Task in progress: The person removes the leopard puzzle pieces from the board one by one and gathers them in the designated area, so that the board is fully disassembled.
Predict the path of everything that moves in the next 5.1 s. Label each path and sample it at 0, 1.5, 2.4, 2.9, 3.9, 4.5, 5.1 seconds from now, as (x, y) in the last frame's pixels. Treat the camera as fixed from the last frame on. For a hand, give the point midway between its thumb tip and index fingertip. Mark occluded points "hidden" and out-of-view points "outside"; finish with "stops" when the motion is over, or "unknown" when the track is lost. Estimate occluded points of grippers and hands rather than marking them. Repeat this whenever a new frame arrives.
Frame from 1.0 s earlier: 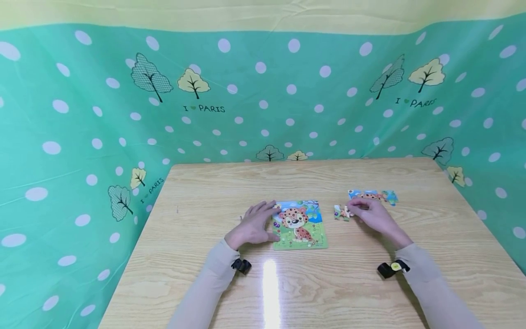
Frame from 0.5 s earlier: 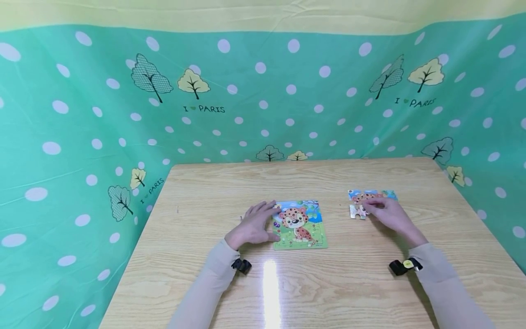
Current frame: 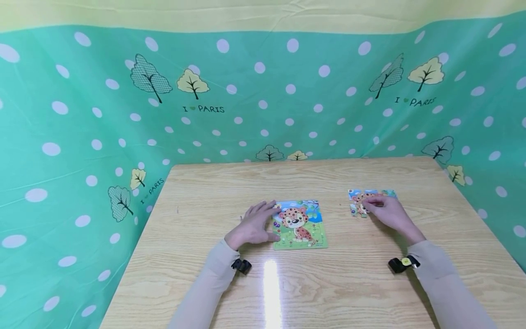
right hand: (363, 203) (327, 208) (297, 218) (292, 222) stops

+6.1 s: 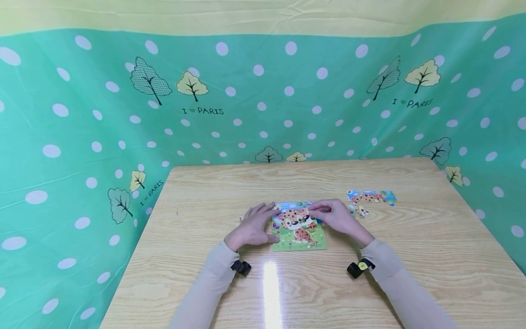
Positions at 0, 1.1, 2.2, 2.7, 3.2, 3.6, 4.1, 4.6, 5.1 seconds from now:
puzzle piece with leopard face: (306, 220) (338, 215) (370, 213) (375, 213) stops
right hand: (307, 214) (340, 207) (374, 205) (384, 205) (383, 206) (378, 205) (354, 205) (328, 211) (305, 223)

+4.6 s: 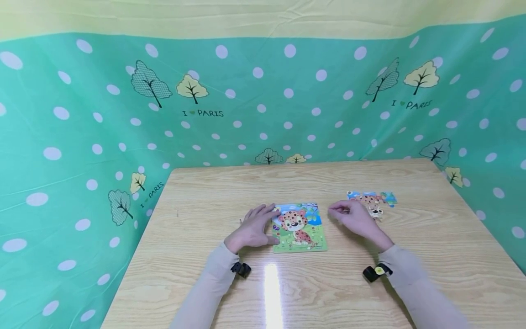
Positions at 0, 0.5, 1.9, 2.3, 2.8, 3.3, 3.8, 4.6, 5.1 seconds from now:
blue and green puzzle piece: (314, 226) (314, 226) (313, 223) (312, 224) (312, 224) (311, 224) (312, 222) (326, 217) (335, 216)
right hand: (328, 212) (305, 224) (303, 224) (306, 224) (308, 223) (309, 224) (315, 222) (328, 213) (336, 211)

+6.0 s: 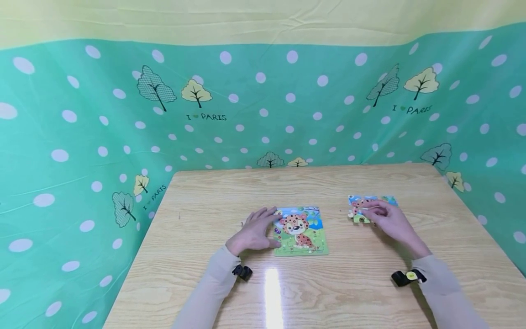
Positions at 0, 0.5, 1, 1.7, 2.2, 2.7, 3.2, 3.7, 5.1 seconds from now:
blue and green puzzle piece: (359, 215) (381, 211) (397, 216) stops
green grass corner puzzle piece: (284, 248) (284, 248) (284, 248) (284, 248) (284, 248) (284, 248) (284, 248) (284, 243) (289, 238)
right hand: (362, 209) (384, 204) (404, 208) (403, 209) (365, 209) (307, 227) (280, 244) (281, 246) (292, 232)

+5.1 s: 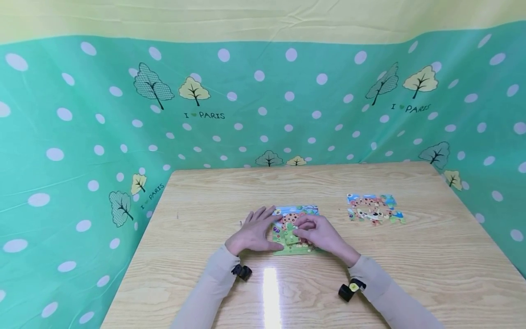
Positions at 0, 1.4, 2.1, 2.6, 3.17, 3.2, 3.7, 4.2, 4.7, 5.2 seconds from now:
green grass corner puzzle piece: (288, 237) (341, 224) (357, 230) (360, 232) stops
right hand: (291, 231) (342, 220) (357, 225) (362, 227) (350, 224) (348, 224) (327, 232) (296, 245) stops

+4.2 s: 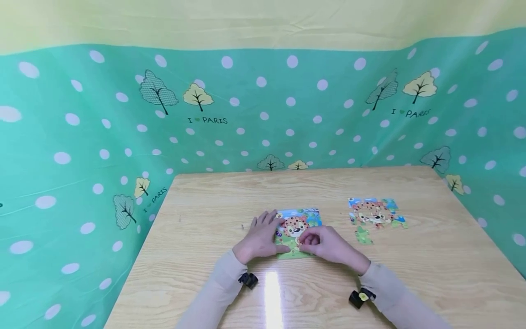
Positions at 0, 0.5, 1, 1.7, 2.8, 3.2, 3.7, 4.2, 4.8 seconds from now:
puzzle piece with leopard paws: (299, 249) (299, 249) (302, 247) (302, 245) (321, 236) (332, 236) (344, 234) (359, 232) (381, 235)
right hand: (298, 248) (296, 252) (298, 252) (300, 249) (323, 231) (335, 230) (347, 226) (362, 223) (386, 225)

